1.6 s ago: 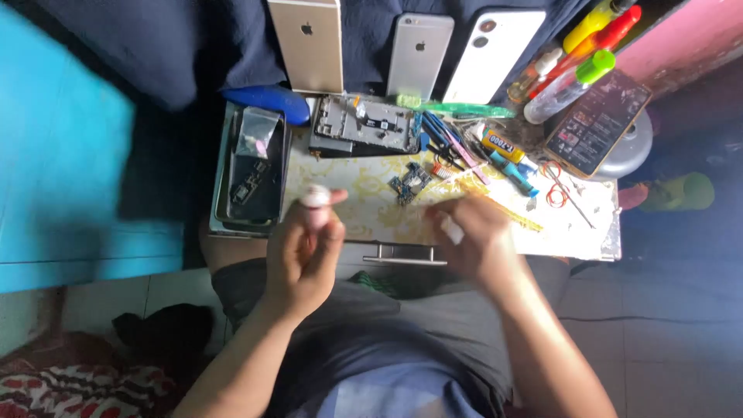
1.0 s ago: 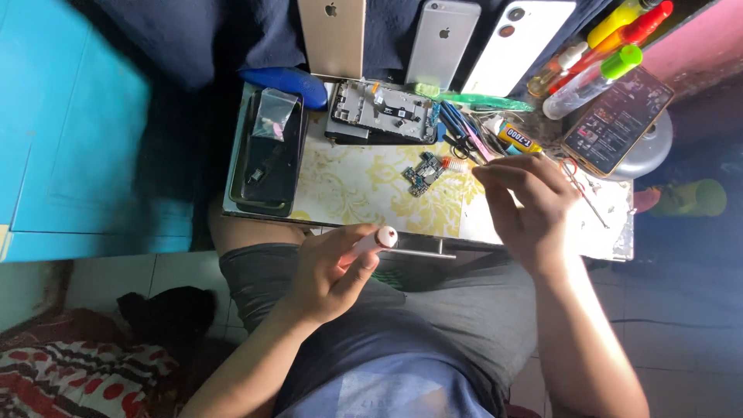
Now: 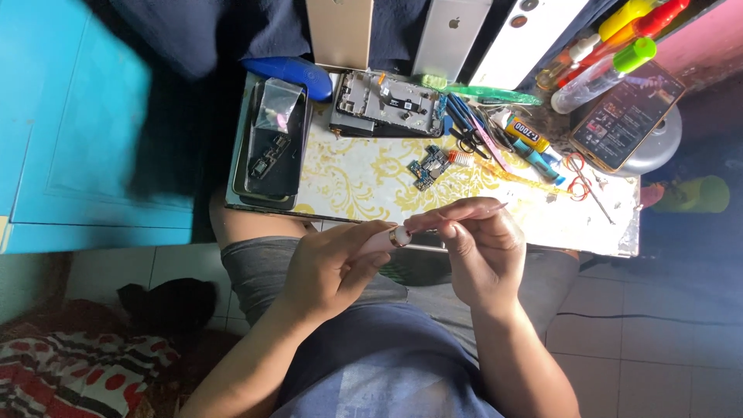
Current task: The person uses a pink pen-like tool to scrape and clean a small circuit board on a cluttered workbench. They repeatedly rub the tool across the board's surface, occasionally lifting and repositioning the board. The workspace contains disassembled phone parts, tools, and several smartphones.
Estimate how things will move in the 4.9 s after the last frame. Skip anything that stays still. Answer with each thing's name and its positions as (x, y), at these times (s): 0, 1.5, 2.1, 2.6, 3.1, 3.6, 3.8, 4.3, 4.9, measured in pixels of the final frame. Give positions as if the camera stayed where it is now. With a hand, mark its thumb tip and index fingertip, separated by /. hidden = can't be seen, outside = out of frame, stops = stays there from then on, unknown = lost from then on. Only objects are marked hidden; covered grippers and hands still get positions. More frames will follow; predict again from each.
pink pen-like tool: (376, 244) (404, 342) hidden hidden hidden (387, 267) stops
left hand: (388, 251)/(396, 224) (407, 345)/(399, 355) (414, 275)/(397, 285) (398, 275)/(400, 273) (402, 274)/(393, 275) (402, 285)/(400, 257) (395, 273)/(369, 272) (392, 274)/(364, 271) (392, 265)/(369, 272)
right hand: (444, 226)/(444, 216) (421, 330)/(428, 324) (433, 260)/(429, 247) (425, 269)/(426, 267) (421, 272)/(418, 263) (417, 266)/(411, 249) (394, 276)/(397, 247) (389, 269)/(397, 254) (400, 264)/(414, 263)

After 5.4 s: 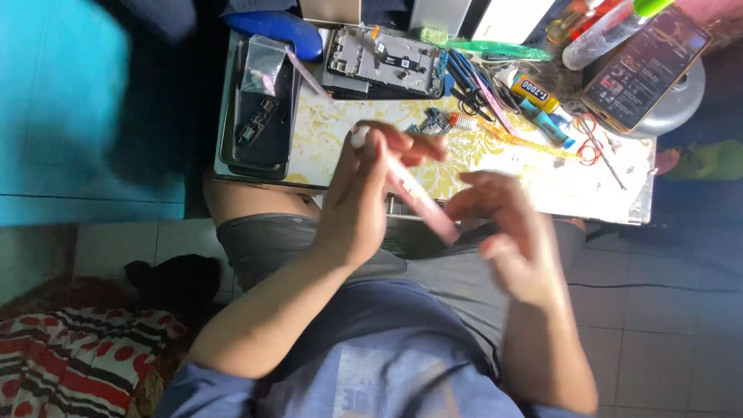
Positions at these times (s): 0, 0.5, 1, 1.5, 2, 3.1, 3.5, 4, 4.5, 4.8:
pink pen-like tool: (406, 186) (619, 206) (602, 185) (541, 216) (501, 208) (496, 206) (513, 208) (536, 216) (527, 223) (528, 221)
thin metal tool tip: (311, 81) (548, 121) (532, 110) (474, 141) (429, 150) (425, 146) (434, 143) (461, 153) (453, 162) (461, 155)
left hand: (374, 142)/(404, 152) (536, 218)/(529, 176) (441, 152)/(428, 118) (411, 161)/(400, 120) (385, 185)/(409, 152) (389, 171)/(413, 146) (393, 204)/(419, 155) (414, 208)/(410, 129) (418, 213)/(415, 132) (415, 211)/(416, 126)
right hand: (489, 251)/(467, 178) (615, 193)/(612, 168) (605, 177)/(568, 159) (510, 196)/(521, 173) (462, 183)/(475, 173) (457, 183)/(467, 177) (470, 182)/(484, 174) (494, 191)/(500, 178) (481, 198)/(498, 187) (487, 193)/(500, 187)

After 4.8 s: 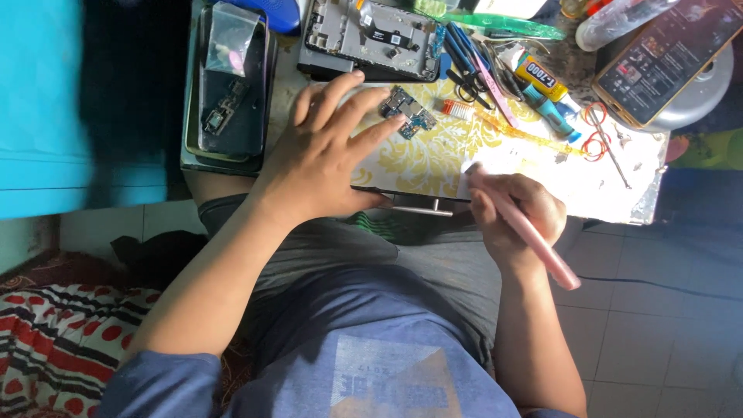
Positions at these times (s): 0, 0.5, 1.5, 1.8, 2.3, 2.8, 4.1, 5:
pink pen-like tool: (521, 225) (502, 204) (501, 204) (502, 205) (500, 203) (499, 204) (531, 214) (525, 217)
thin metal tool tip: (452, 149) (435, 110) (433, 109) (434, 111) (433, 107) (432, 107) (446, 151) (438, 155)
left hand: (400, 209)/(402, 115) (502, 242)/(461, 182) (493, 209)/(484, 170) (499, 212)/(488, 168) (497, 213)/(484, 163) (489, 209)/(481, 161) (361, 166)/(398, 128) (360, 161)/(395, 123)
right hand: (478, 193)/(493, 185) (554, 228)/(491, 162) (556, 239)/(483, 160) (557, 234)/(484, 158) (552, 232)/(480, 159) (551, 237)/(477, 159) (486, 189)/(495, 178) (482, 195)/(490, 182)

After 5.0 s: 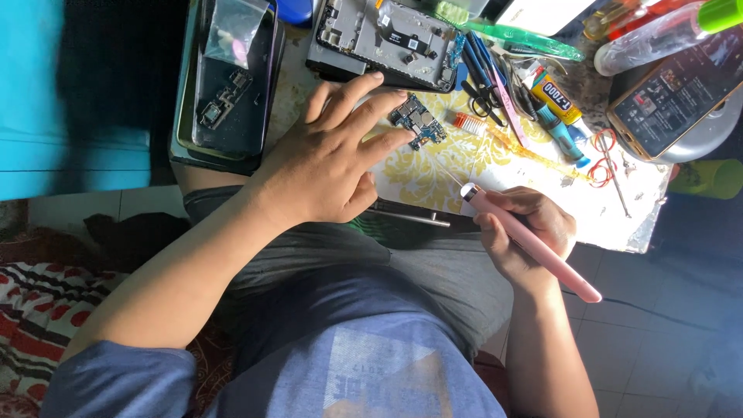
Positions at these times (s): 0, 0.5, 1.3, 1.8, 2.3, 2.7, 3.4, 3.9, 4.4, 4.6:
pink pen-like tool: (529, 242) (529, 243) (527, 243) (525, 242) (527, 238) (519, 241) (522, 235) (520, 235) (563, 231) (621, 163)
orange toothbrush: (519, 147) (519, 147) (519, 147) (519, 147) (519, 147) (519, 147) (519, 147) (519, 147) (519, 147) (479, 129)
thin metal tool tip: (446, 170) (445, 170) (442, 170) (441, 169) (448, 163) (449, 161) (452, 157) (451, 158) (477, 153) (473, 142)
left hand: (366, 171)/(407, 135) (368, 171)/(406, 136) (365, 173)/(411, 128) (365, 171)/(412, 128) (367, 172)/(411, 127) (404, 219)/(416, 123) (393, 206)/(420, 128) (398, 209)/(420, 129) (398, 215)/(423, 130) (396, 216)/(419, 132)
right hand: (489, 216)/(496, 202) (487, 216)/(496, 202) (487, 217)/(494, 203) (484, 216)/(490, 200) (486, 210)/(500, 197) (482, 210)/(494, 195) (484, 205)/(491, 192) (481, 209)/(493, 197) (519, 197)/(527, 192) (543, 153)/(551, 147)

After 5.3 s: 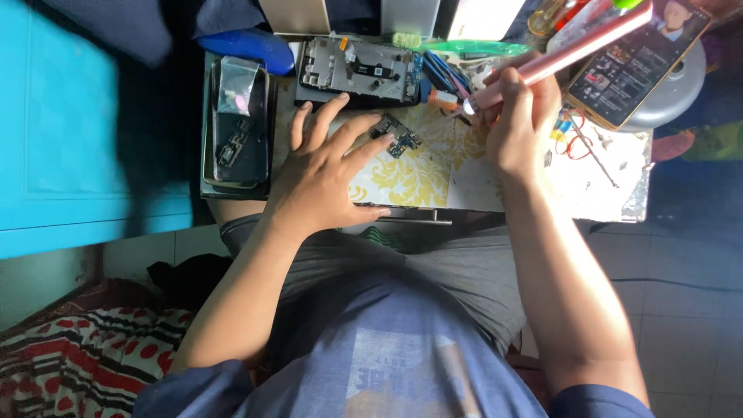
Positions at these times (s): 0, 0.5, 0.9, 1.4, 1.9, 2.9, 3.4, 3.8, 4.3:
pink pen-like tool: (557, 59) (569, 74) (559, 111) (492, 188) (468, 192) stops
small circuit board: (396, 135) (395, 148) (338, 138) (363, 97) (369, 105) stops
thin metal tool tip: (448, 116) (443, 121) (444, 83) (405, 112) (394, 124) stops
left hand: (388, 212)/(390, 141) (395, 167)/(387, 126) (369, 137)/(355, 126) (327, 75)/(362, 59) (305, 90)/(377, 60) (302, 92)/(381, 60) stops
right hand: (510, 74)/(491, 87) (523, 85)/(497, 88) (507, 81)/(505, 88) (467, 166)/(458, 149) (438, 167)/(441, 147) stops

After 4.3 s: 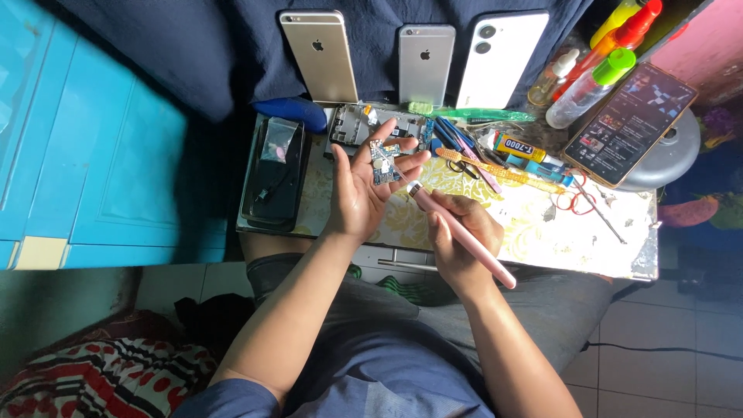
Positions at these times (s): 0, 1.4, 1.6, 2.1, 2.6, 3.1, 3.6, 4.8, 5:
pink pen-like tool: (461, 235) (460, 237) (460, 236) (468, 235) (495, 261) (551, 234) (541, 148) (530, 147) (533, 147)
small circuit board: (385, 161) (384, 162) (384, 161) (382, 163) (407, 193) (401, 192) stops
thin metal tool tip: (399, 173) (398, 175) (398, 175) (405, 164) (460, 170) (454, 194) (439, 177) stops
left hand: (325, 148)/(392, 122) (325, 148)/(389, 122) (325, 148)/(389, 122) (332, 148)/(381, 120) (424, 205)/(423, 164) (398, 243)/(394, 199) (396, 254)/(396, 205) stops
right hand: (436, 210)/(439, 194) (432, 212)/(438, 198) (433, 211)/(438, 198) (444, 210)/(449, 192) (460, 229)/(484, 204) (491, 206)/(501, 204) (499, 152)/(485, 158) (483, 154)/(476, 160) (486, 155)/(479, 161)

